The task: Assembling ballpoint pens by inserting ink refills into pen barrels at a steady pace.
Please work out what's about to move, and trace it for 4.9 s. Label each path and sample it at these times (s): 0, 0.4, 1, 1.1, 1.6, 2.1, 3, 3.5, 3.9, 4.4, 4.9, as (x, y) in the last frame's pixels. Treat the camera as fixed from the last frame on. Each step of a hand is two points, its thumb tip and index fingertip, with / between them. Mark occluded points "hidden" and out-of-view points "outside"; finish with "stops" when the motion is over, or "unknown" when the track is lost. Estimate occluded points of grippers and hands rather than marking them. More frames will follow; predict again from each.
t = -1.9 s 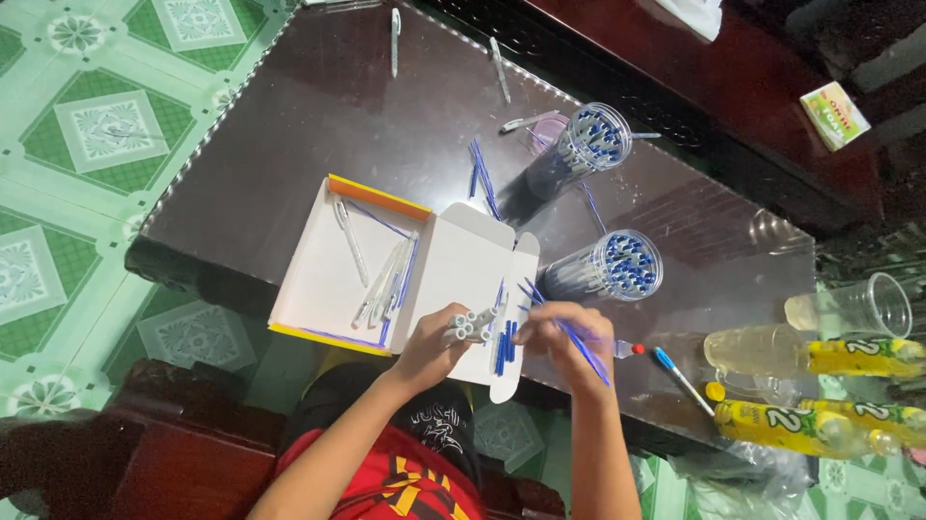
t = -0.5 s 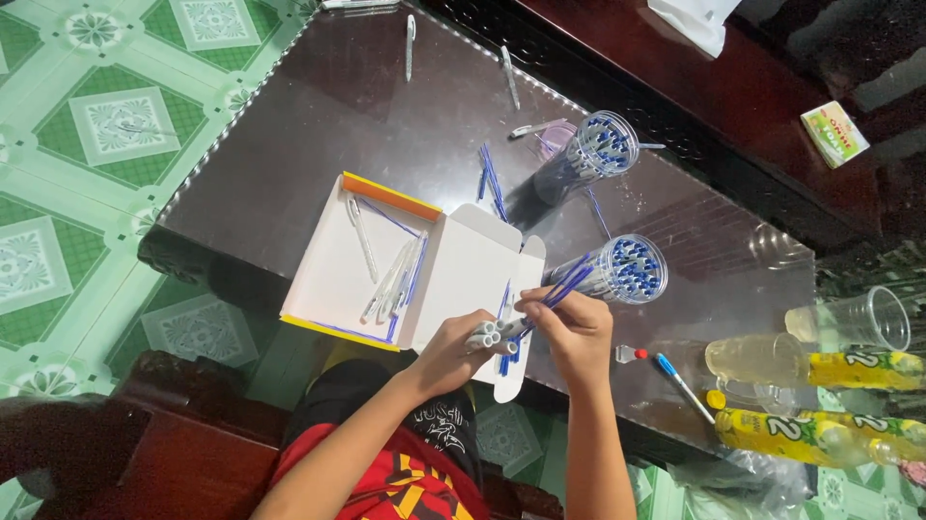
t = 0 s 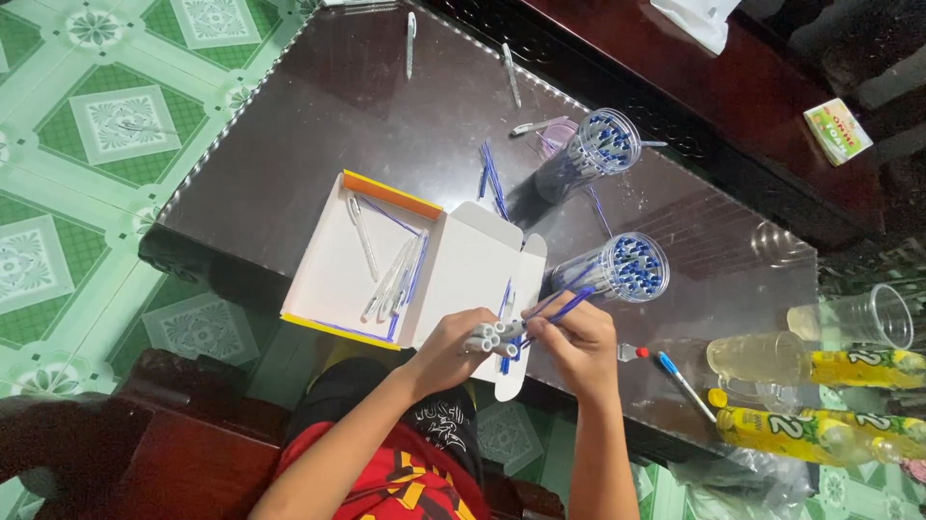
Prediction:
bunch of blue ink refills: (564, 298) (577, 312) (583, 317) (582, 315) (590, 330) (657, 344) (590, 345) (581, 335) (561, 330) (583, 335) (574, 358)
left hand: (504, 333)/(502, 340) (505, 344)/(504, 340) (504, 349)/(503, 345) (505, 351)/(501, 346) (505, 352)/(501, 347) (506, 352)/(504, 348) (509, 360)/(506, 352) (501, 354)/(502, 347) stops
right hand: (529, 315)/(526, 326) (539, 328)/(539, 333) (556, 332)/(548, 320) (554, 332)/(548, 316) (549, 340)/(549, 331) (627, 344)/(619, 320) (547, 341)/(538, 340) (537, 336)/(531, 339) (526, 341)/(517, 314) (551, 339)/(542, 351) (538, 354)/(527, 363)

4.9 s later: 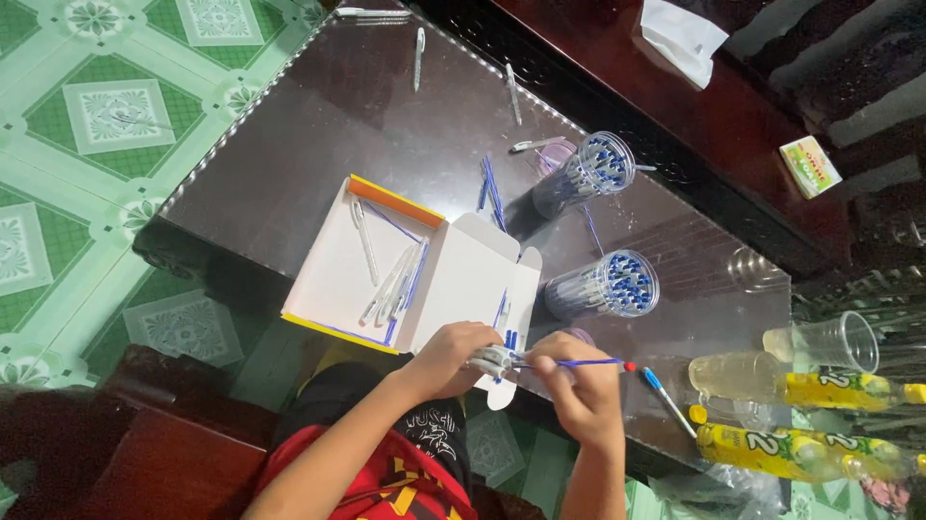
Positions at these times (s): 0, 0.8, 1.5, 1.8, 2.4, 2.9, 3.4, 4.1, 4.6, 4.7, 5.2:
bundle of white pen barrels: (493, 360) (492, 360) (494, 358) (497, 355) (491, 358) (485, 361) (478, 347) (462, 332) (465, 336) (466, 336) (465, 372)
bunch of blue ink refills: (576, 363) (565, 366) (582, 359) (593, 374) (570, 367) hidden hidden hidden hidden hidden hidden
left hand: (498, 362)/(498, 358) (495, 368)/(499, 357) (496, 361)/(498, 356) (496, 367)/(501, 350) (489, 363)/(496, 353) (488, 358)/(490, 357) (486, 346)/(486, 347) (472, 329)/(467, 335) (468, 335)/(468, 339) (469, 334)/(466, 340) (489, 362)/(479, 355)
right hand: (542, 357)/(529, 366) (543, 365)/(544, 362) (574, 359)/(556, 311) (596, 378)/(579, 366) (556, 367)/(541, 364) (528, 420)/(578, 346) (599, 324)/(596, 325) (495, 326)/(500, 328) (500, 315)/(501, 319) stops

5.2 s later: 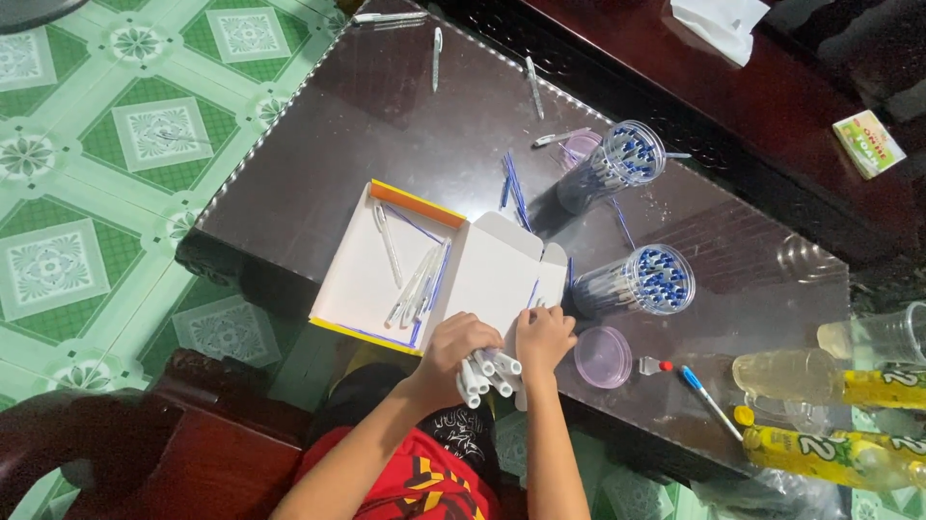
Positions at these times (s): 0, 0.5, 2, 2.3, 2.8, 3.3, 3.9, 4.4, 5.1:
bundle of white pen barrels: (485, 370) (474, 376) (468, 375) (467, 379) (470, 384) (464, 375) (390, 338) (380, 331) (381, 328)
single blue ink refill: (532, 293) (524, 295) (513, 459) (494, 443) (492, 443) hidden hidden hidden hidden
left hand: (508, 360)/(499, 353) (503, 352)/(494, 354) (484, 357)/(481, 352) (488, 366)/(483, 355) (490, 376)/(483, 361) (478, 361)/(474, 353) (402, 316)/(398, 317) (391, 306)/(387, 308) (390, 307)/(390, 309)
right hand: (530, 314)/(533, 317) (525, 312)/(524, 312) (551, 505)/(533, 492) (506, 503)/(518, 494) (474, 466)/(477, 456) (517, 380)/(517, 388) (450, 285)/(446, 276) (437, 297)/(429, 290) (424, 298)/(422, 292)

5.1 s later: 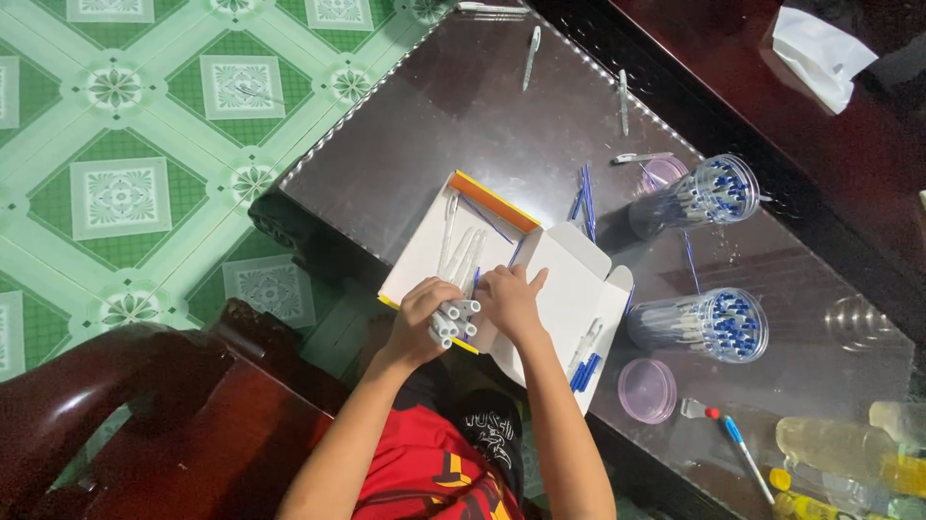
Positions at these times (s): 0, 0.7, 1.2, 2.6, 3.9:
bundle of white pen barrels: (451, 321) (445, 314) (449, 317) (528, 377) (514, 356)
single blue ink refill: hidden hidden (496, 262) (521, 274) (521, 274)
left hand: (464, 302)/(463, 304) (452, 298)/(454, 299) (453, 298)/(458, 305) (548, 372)/(540, 368) (538, 361)/(518, 358)
right hand: (481, 296)/(479, 289) (487, 288)/(488, 289) (505, 244)/(508, 250) (578, 388)/(588, 388) (565, 381)/(575, 382)

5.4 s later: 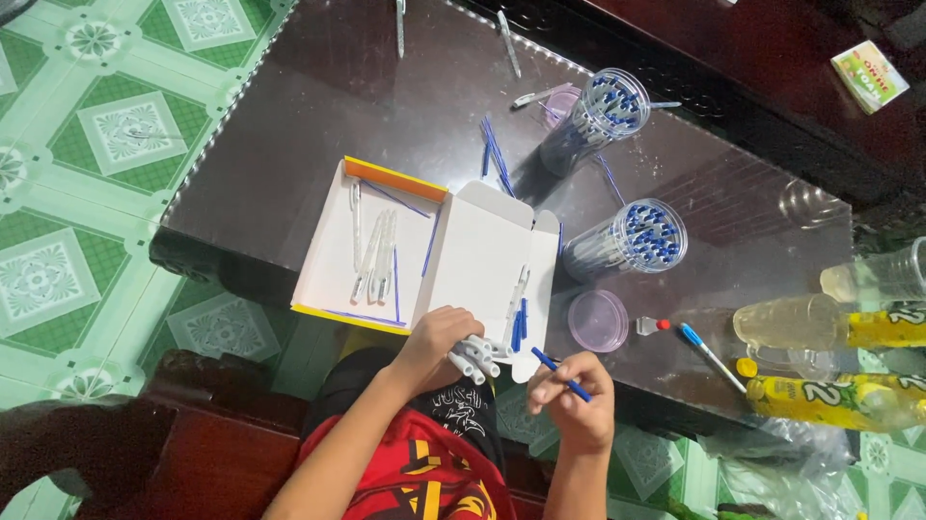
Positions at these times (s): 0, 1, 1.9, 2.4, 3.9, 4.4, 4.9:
bundle of white pen barrels: (476, 357) (479, 394) (494, 395) (495, 403) (496, 364) (504, 371) (515, 371)
blue pen end plugs: (561, 374) (555, 403) (548, 409) hidden (589, 394) (591, 397) hidden
left hand: (488, 348)/(477, 344) (495, 350)/(476, 353) (480, 384)/(470, 382) (481, 394)/(471, 393) (506, 407)/(504, 419) (502, 410)/(504, 432) (506, 413)/(508, 432)
right hand: (560, 397)/(559, 378) (554, 400)/(543, 396) (542, 411)/(538, 375) (503, 437)/(522, 375) (594, 397)/(584, 389) (596, 396)/(586, 399) (601, 388)/(602, 423)

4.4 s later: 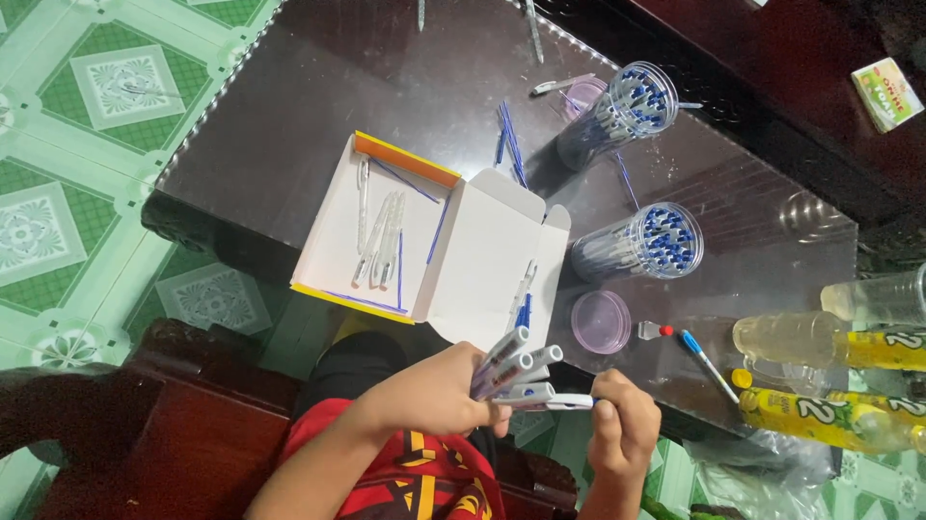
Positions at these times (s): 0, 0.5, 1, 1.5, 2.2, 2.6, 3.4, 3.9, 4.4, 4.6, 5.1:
bundle of white pen barrels: (509, 370) (520, 370) (524, 378) (520, 368) (519, 337) (465, 303) (470, 304) (474, 313) (468, 312) (473, 310) (483, 327)
blue pen end plug: (527, 309) (527, 309) (527, 309) (527, 309) (527, 309) (527, 309) (527, 309) (527, 309) (523, 318) (527, 314) (540, 333)
white ballpoint pen: (550, 402) (549, 403) (548, 404) (546, 393) (559, 360) (777, 276) hidden hidden hidden hidden hidden
left hand: (504, 410)/(505, 432) (508, 413)/(509, 432) (502, 412)/(509, 426) (502, 403)/(509, 410) (530, 377)/(529, 384) (494, 313)/(501, 324) (500, 321)/(502, 324) (503, 336)/(511, 322) (490, 337)/(502, 324) (488, 337)/(499, 330) (489, 352)/(503, 345)
right hand: (602, 402)/(589, 403) (609, 394)/(604, 428) (601, 388)/(606, 427) (603, 378)/(606, 423) (601, 349)/(585, 337) (899, 268)/(871, 269) (623, 255)/(672, 225) (687, 320)/(670, 314) (515, 330)/(527, 324) (517, 328)/(527, 327) (542, 340)/(537, 329)

